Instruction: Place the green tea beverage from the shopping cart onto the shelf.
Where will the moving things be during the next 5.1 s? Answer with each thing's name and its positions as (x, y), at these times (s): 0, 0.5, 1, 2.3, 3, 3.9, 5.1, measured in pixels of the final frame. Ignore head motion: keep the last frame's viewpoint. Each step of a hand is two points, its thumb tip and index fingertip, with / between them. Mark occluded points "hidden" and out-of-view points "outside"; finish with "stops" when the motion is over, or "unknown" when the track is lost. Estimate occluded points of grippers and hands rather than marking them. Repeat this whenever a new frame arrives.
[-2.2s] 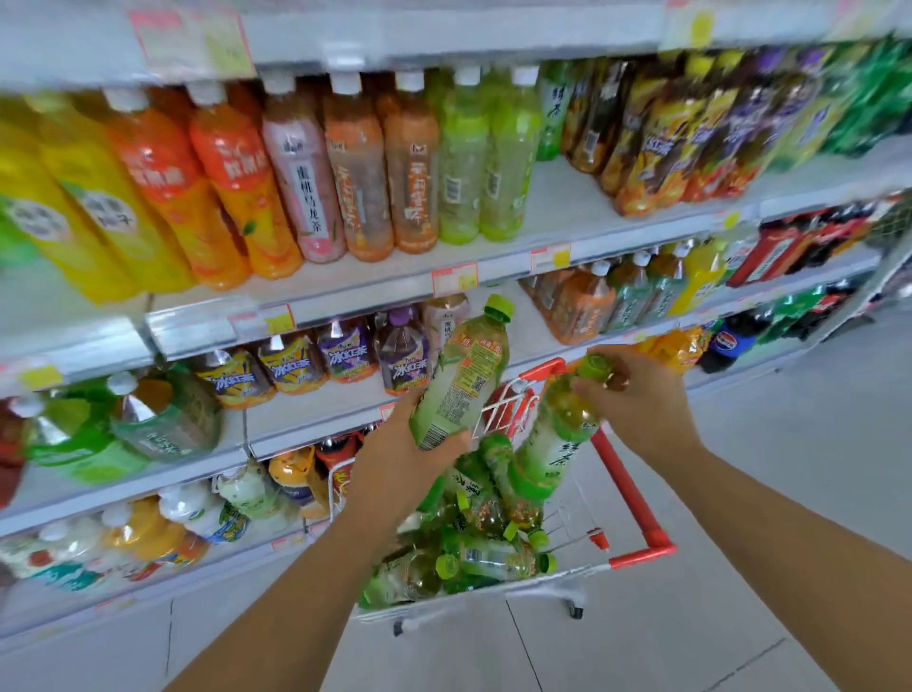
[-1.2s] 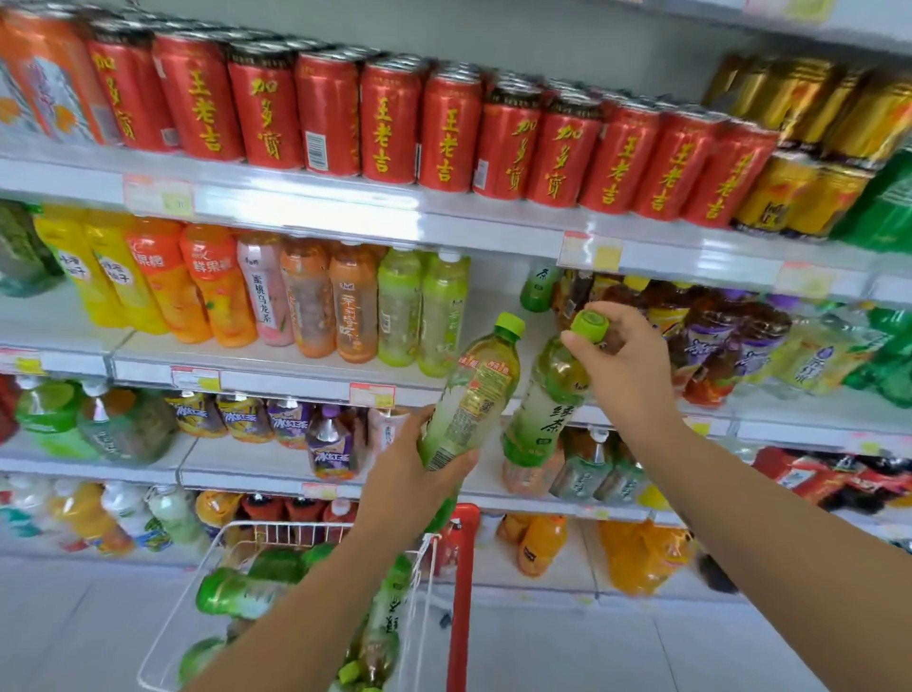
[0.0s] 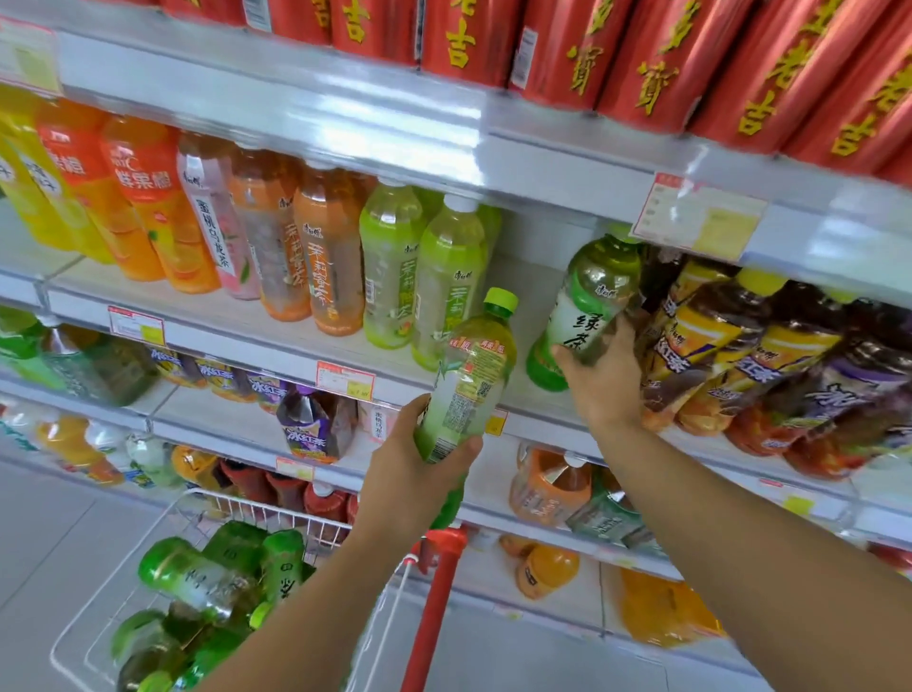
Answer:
small green tea bottle: (584, 307) (621, 253) (623, 254) (611, 257) stops
small green tea bottle: (463, 392) (489, 357) (483, 357) (634, 279) (634, 289) stops
small green tea bottle: hidden hidden hidden hidden hidden (195, 651) (88, 578)
small green tea bottle: hidden hidden hidden hidden (316, 626) (260, 582) (236, 594)
left hand: (478, 433)/(446, 395) (497, 397)/(481, 372) (488, 398)/(466, 352) (472, 406)/(496, 388) (335, 490)/(360, 479) (193, 648)/(202, 611) (136, 597)/(106, 570)
right hand: (553, 345)/(603, 313) (586, 302)/(630, 282) (559, 330)/(575, 297) (592, 325)/(647, 311) (422, 495)/(410, 485) (249, 648)/(290, 560) (228, 577)/(243, 572)

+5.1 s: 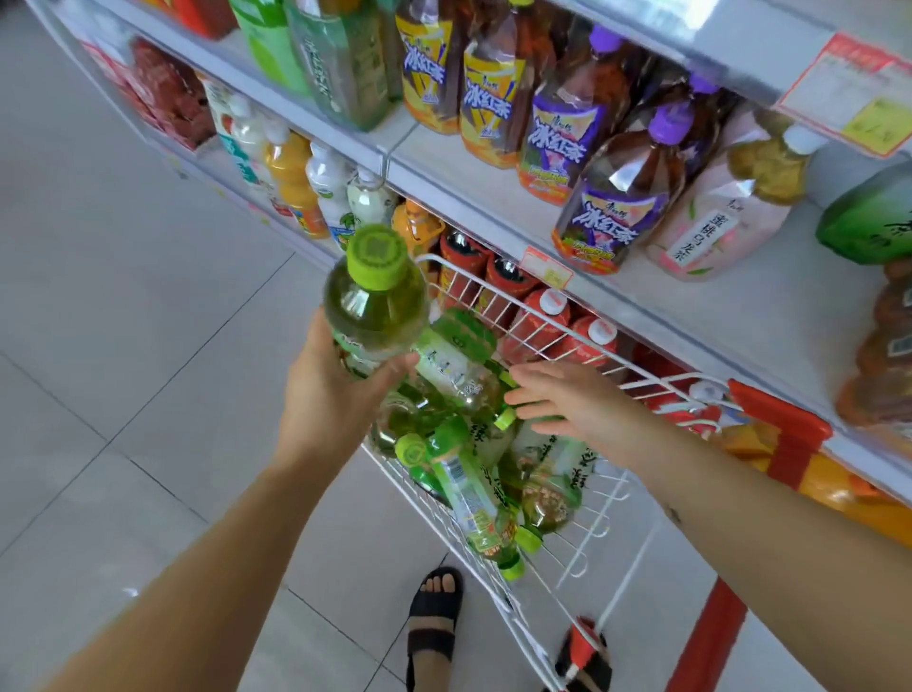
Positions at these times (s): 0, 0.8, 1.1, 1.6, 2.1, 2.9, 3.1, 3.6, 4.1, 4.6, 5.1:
small green tea bottle: (373, 314) (311, 323) (344, 323) (346, 322) (454, 289) outside outside outside outside outside outside
small green tea bottle: (502, 392) (477, 358) (501, 381) (481, 361) (597, 410) hidden hidden outside outside outside hidden
left hand: (425, 357)/(380, 313) (357, 363)/(312, 321) (387, 364)/(345, 323) (390, 361)/(350, 327) (524, 351)/(459, 293) outside outside outside outside outside outside
right hand: (505, 371)/(503, 371) (499, 373)/(510, 329) (478, 343)/(495, 342) (483, 395)/(503, 339) (579, 440)/(607, 434) outside outside outside outside outside outside

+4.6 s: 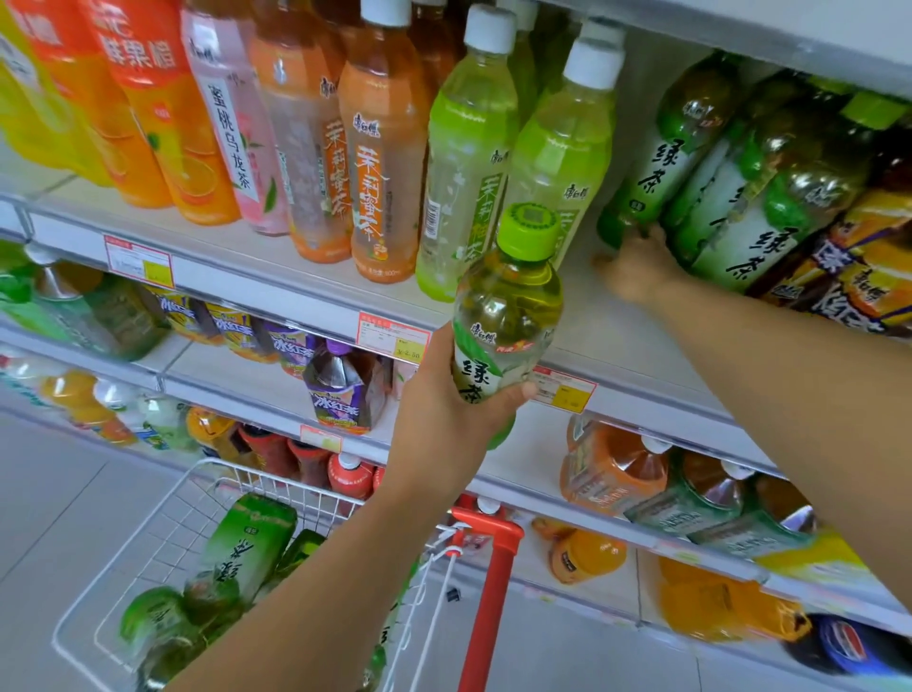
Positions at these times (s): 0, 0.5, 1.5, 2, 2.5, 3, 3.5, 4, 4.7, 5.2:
small green tea bottle: (502, 325) (634, 296) (668, 197) (668, 178) (649, 214) stops
small green tea bottle: hidden hidden (347, 592) (347, 592) (347, 592) (347, 592) (347, 592) (313, 604) (325, 583) (330, 581)
small green tea bottle: (160, 631) (160, 631) (160, 631) (160, 631) (160, 631) (160, 631) (160, 631) (147, 644) (214, 585) (238, 604)
left hand: (530, 390)/(495, 332) (663, 385)/(617, 306) (482, 384)/(491, 316) (486, 383)/(492, 318) (486, 384)/(493, 322) (271, 612)/(282, 573) (212, 689)/(216, 643) outside/(207, 609) (265, 525)/(250, 512) (243, 652)/(226, 573)
right hand: (595, 254)/(632, 229) (569, 421)/(592, 336) (606, 308)/(615, 267) (595, 295)/(587, 253) (590, 303)/(589, 269) (375, 582)/(360, 570) (378, 645)/(338, 617) (312, 640)/(305, 586) (312, 596)/(334, 562) (324, 624)/(352, 552)

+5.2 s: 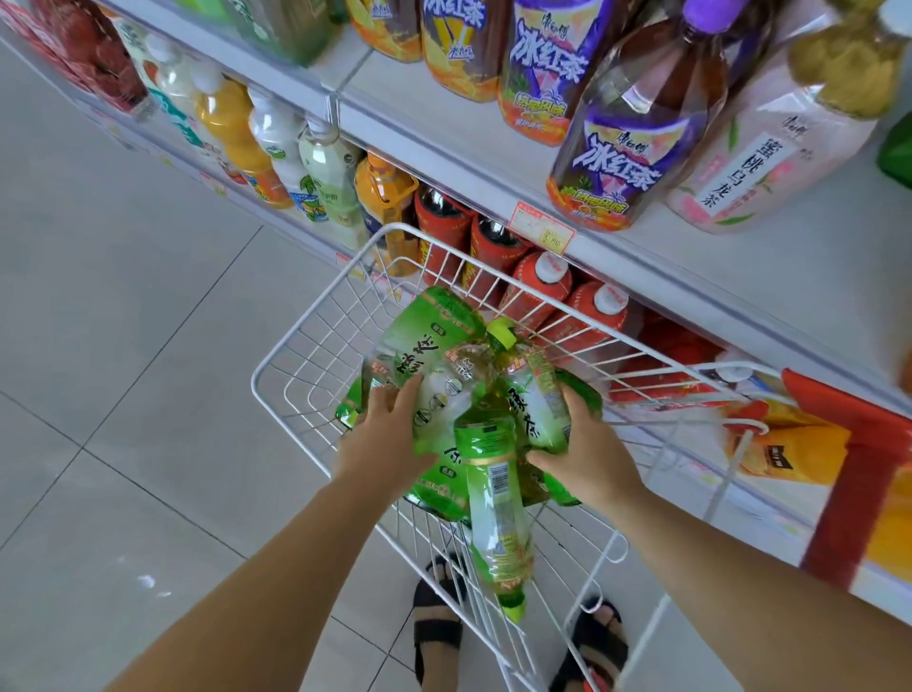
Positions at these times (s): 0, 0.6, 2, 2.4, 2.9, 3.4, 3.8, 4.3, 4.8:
small green tea bottle: (539, 411) (642, 479) hidden hidden outside stops
small green tea bottle: (435, 407) (411, 449) hidden hidden hidden hidden hidden outside outside
left hand: (436, 455)/(415, 368) (456, 465)/(407, 419) unknown
right hand: (523, 453)/(556, 383) (618, 464)/(644, 474) unknown

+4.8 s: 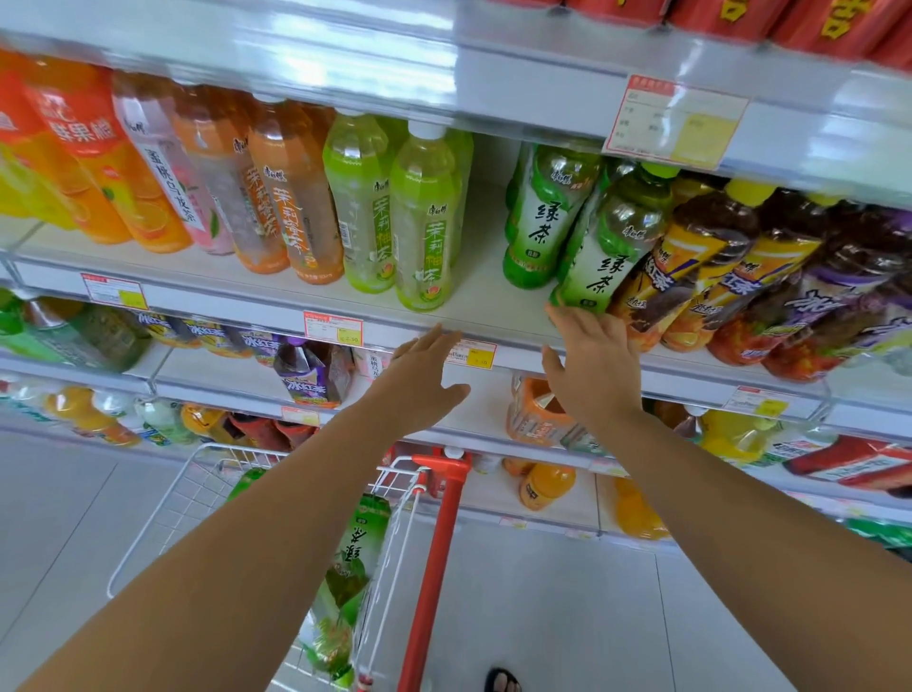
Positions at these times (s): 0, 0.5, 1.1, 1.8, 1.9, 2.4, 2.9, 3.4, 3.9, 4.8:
small green tea bottle: (328, 631) (328, 631) (279, 616) (287, 615) (290, 613) (293, 516) (420, 401) (492, 331) (524, 256) (549, 253)
left hand: (468, 379)/(462, 319) (292, 514)/(294, 478) (197, 653)/(195, 616) (220, 661)/(218, 618) (225, 665)/(221, 623) (248, 622)/(248, 590) (390, 458)/(349, 416) (538, 378)/(502, 337) (558, 301)/(531, 238) (455, 356)/(458, 320)
right hand: (547, 345)/(553, 299) (396, 503)/(385, 500) (283, 592)/(300, 527) (273, 614)/(279, 552) (279, 614)/(286, 550) (285, 510)/(334, 461) (493, 428)/(471, 464) (592, 389)/(575, 418) (586, 309)/(618, 271) (516, 425)/(514, 404)

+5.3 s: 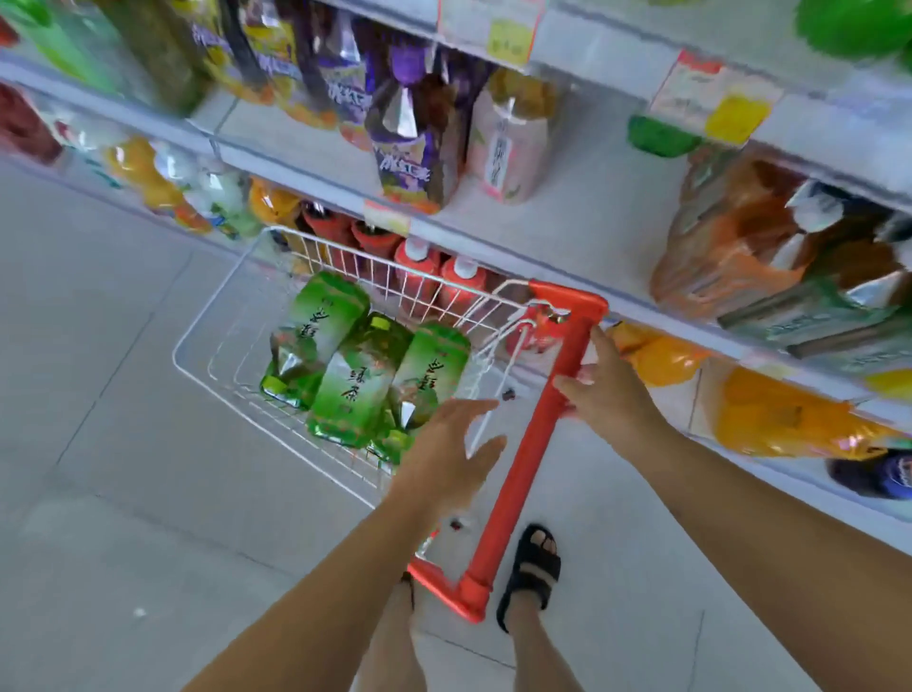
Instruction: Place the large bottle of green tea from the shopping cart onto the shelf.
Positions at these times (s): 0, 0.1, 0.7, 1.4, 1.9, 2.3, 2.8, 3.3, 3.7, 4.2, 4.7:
large green tea bottle: (356, 380) (356, 380) (356, 380) (232, 345) (243, 353) (269, 364) (270, 363) (288, 279) (521, 306) (594, 222) (617, 170)
white wire shopping cart with red handle: (363, 378) (362, 379) (279, 361) (201, 337) (231, 352) stops
left hand: (499, 433)/(496, 396) (519, 439)/(504, 396) (405, 438)/(403, 389) (190, 360)/(155, 354) (209, 366)/(163, 367) (238, 366)/(203, 379) (227, 362)/(223, 364) (177, 295)/(139, 236) (460, 311)/(427, 236) (606, 240)/(592, 201) (599, 223)/(604, 181)
right hand: (553, 379)/(578, 323) (551, 381)/(570, 332) (425, 349)/(451, 285) (314, 284)/(323, 291) (272, 318)/(283, 312) (289, 393)/(290, 344) (284, 386)/(282, 337) (228, 281)/(262, 268) (455, 281)/(448, 281) (590, 247)/(630, 198) (594, 230)/(654, 174)

